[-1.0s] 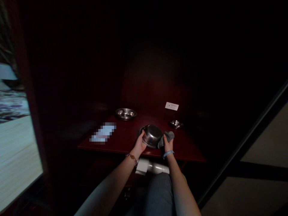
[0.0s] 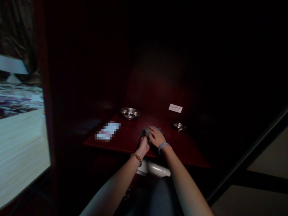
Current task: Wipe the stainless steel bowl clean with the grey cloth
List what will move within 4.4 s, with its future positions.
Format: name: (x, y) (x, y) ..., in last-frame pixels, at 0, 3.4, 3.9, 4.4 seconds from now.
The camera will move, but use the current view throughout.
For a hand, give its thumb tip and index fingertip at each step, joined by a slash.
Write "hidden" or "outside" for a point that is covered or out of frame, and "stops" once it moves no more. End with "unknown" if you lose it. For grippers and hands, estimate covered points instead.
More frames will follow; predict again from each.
grey cloth: (152, 133) (157, 136) (157, 133) (156, 131)
right hand: (149, 135)/(146, 131) (151, 144)/(150, 135) unknown

